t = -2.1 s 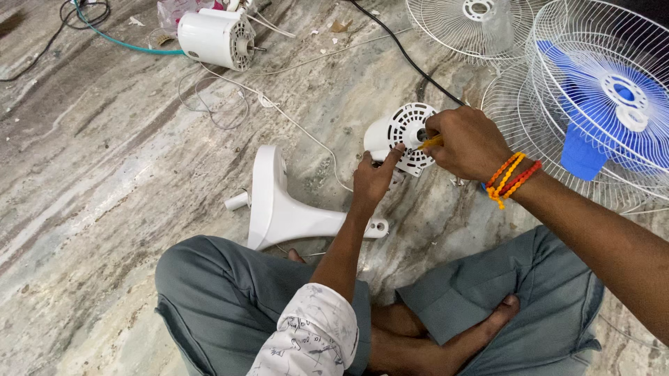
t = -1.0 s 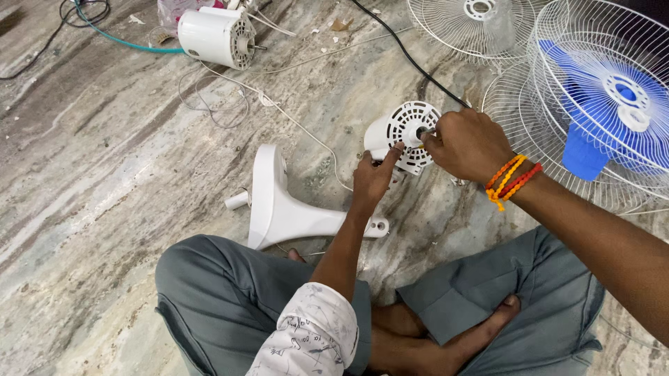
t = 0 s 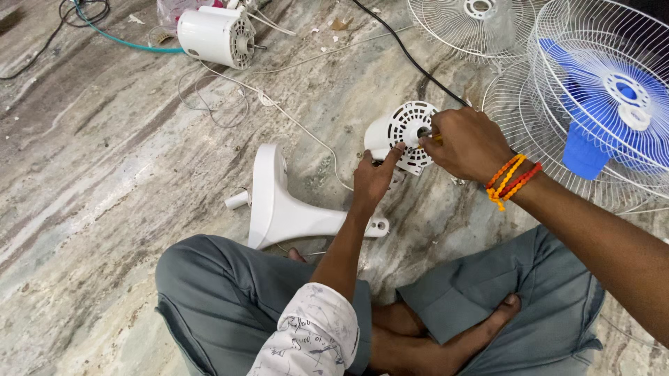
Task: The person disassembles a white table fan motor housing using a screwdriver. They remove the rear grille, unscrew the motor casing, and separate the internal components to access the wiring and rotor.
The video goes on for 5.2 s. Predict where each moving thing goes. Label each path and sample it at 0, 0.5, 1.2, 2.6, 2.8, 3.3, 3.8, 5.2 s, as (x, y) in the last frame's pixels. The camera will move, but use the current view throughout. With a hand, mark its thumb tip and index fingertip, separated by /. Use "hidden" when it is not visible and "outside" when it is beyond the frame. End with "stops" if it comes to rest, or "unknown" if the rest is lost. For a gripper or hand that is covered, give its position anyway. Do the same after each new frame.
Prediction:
yellow screwdriver: (435, 138) (435, 134) (429, 135) (428, 126) stops
right hand: (423, 145)/(441, 143) (414, 132)/(444, 125) (429, 132)/(440, 122) (438, 124)/(438, 106) (434, 121)/(442, 108) (443, 120)/(442, 107) (441, 121)/(443, 110) (438, 115)/(444, 99)

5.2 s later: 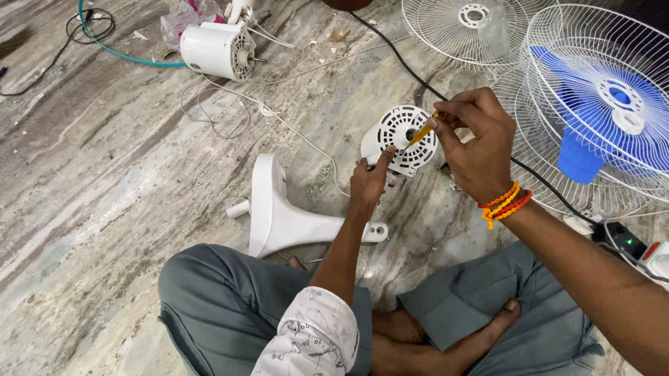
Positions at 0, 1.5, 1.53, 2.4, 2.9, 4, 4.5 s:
yellow screwdriver: (422, 133) (419, 132) (419, 134) (427, 138) (420, 156) hidden hidden
right hand: (431, 122)/(436, 107) (424, 134)/(428, 117) (425, 131)/(429, 116) (428, 132)/(435, 111) (411, 160)/(409, 153) (415, 163)/(403, 155) (419, 160)/(406, 150)

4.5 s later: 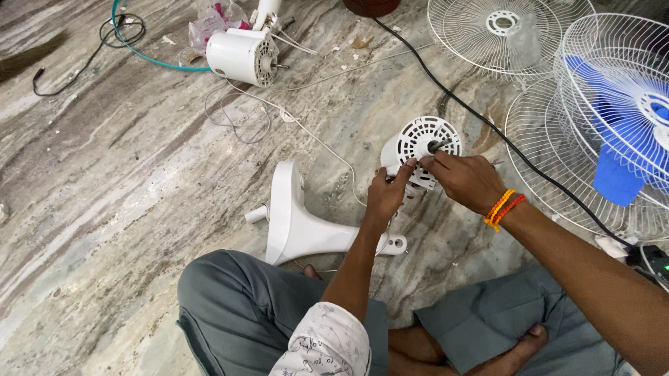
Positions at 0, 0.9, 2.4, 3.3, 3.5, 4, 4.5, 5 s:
yellow screwdriver: hidden hidden hidden (450, 169) (457, 168) (472, 165) (528, 194) (544, 202)
right hand: (439, 170)/(426, 159) (425, 166)/(423, 157) (431, 168)/(424, 159) (428, 172)/(431, 162) (425, 176)/(428, 168) (448, 163)/(450, 158) (517, 203)/(516, 196) (534, 212)/(534, 210)

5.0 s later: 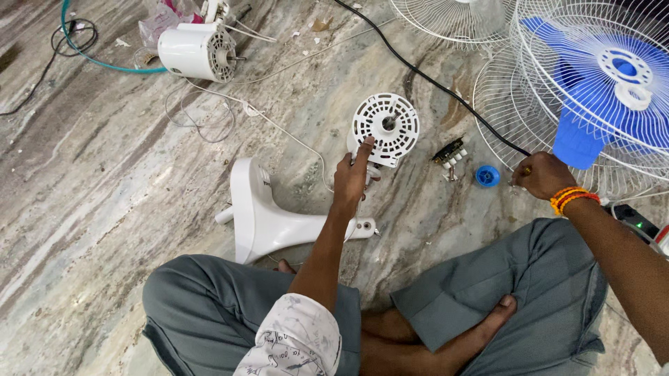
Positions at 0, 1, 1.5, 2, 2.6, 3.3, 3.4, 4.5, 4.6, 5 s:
yellow screwdriver: (526, 170) (462, 136) (468, 128) (455, 126) (459, 125) (475, 126) (475, 127) hidden hidden hidden
left hand: (368, 141)/(367, 156) (375, 149)/(355, 155) (364, 148)/(355, 159) (369, 144)/(379, 169) (373, 140)/(377, 165) (402, 143)/(380, 163) (408, 149)/(389, 155) (384, 153)/(381, 175) (384, 158)/(379, 178) (385, 169)/(376, 171)
right hand: (517, 182)/(517, 180) (386, 179)/(401, 102) (397, 173)/(419, 111) (397, 161)/(404, 132) (408, 145)/(408, 133) (417, 143)/(408, 124) (419, 144)/(411, 130) (408, 159)/(414, 130) (407, 161)/(411, 137) (417, 148)/(429, 115)

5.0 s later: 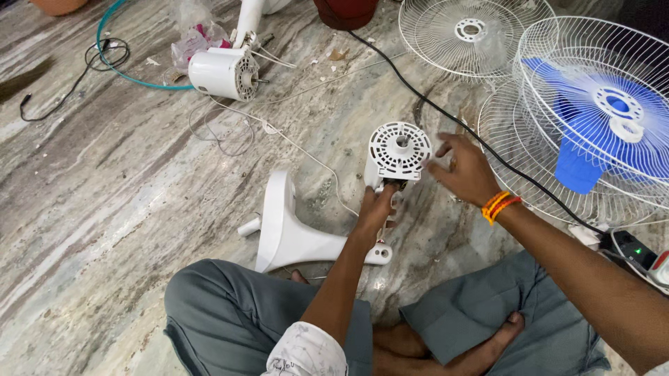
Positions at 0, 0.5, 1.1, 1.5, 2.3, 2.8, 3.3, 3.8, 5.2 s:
white fan motor with vented cover: (397, 156) (397, 160) (400, 175) (401, 170) (401, 177) (401, 171) (404, 172) stops
yellow screwdriver: hidden (451, 178) (446, 188) (438, 171) (455, 171) (475, 141) (467, 149) (451, 164) (440, 173)
left hand: (394, 185)/(385, 188) (375, 162)/(361, 157) (389, 175)/(370, 154) (392, 177)/(374, 155) (384, 185)/(370, 163) (412, 193)/(367, 148) (421, 178)/(381, 141) (423, 183)/(386, 141) (425, 188)/(413, 145)
right hand: (425, 167)/(437, 138) (414, 165)/(426, 155) (408, 190)/(428, 159) (405, 192)/(431, 164) (440, 168)/(438, 163) (454, 138)/(460, 134) (455, 134)/(471, 142) (439, 166)/(445, 159) (437, 179)/(443, 180)

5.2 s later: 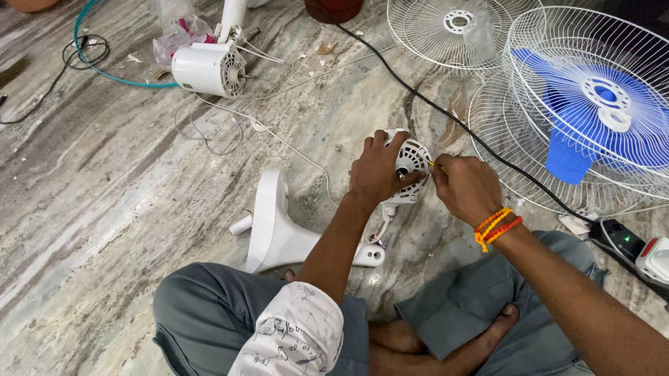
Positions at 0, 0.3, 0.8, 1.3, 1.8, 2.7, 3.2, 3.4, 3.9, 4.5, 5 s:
yellow screwdriver: (436, 166) (436, 167) (430, 165) (438, 172) (433, 165) (431, 165) (439, 169) (441, 160) (436, 156) (421, 164) (427, 146)
left hand: (421, 181)/(407, 138) (423, 182)/(409, 136) (415, 185)/(404, 137) (416, 188)/(414, 140) (414, 184)/(411, 137) (413, 182)/(409, 133) (411, 173)/(398, 130) (412, 176)/(398, 132) (410, 180)/(396, 132) (409, 176)/(386, 133) (412, 174)/(386, 131)
right hand: (433, 172)/(438, 172) (428, 166)/(438, 169) (426, 166)/(437, 172) (430, 170)/(443, 182) (428, 168)/(442, 174) (426, 163)/(437, 171) (437, 171)/(442, 173) (440, 161)/(443, 162) (435, 159)/(441, 163) (420, 159)/(423, 154) (429, 154)/(422, 142)

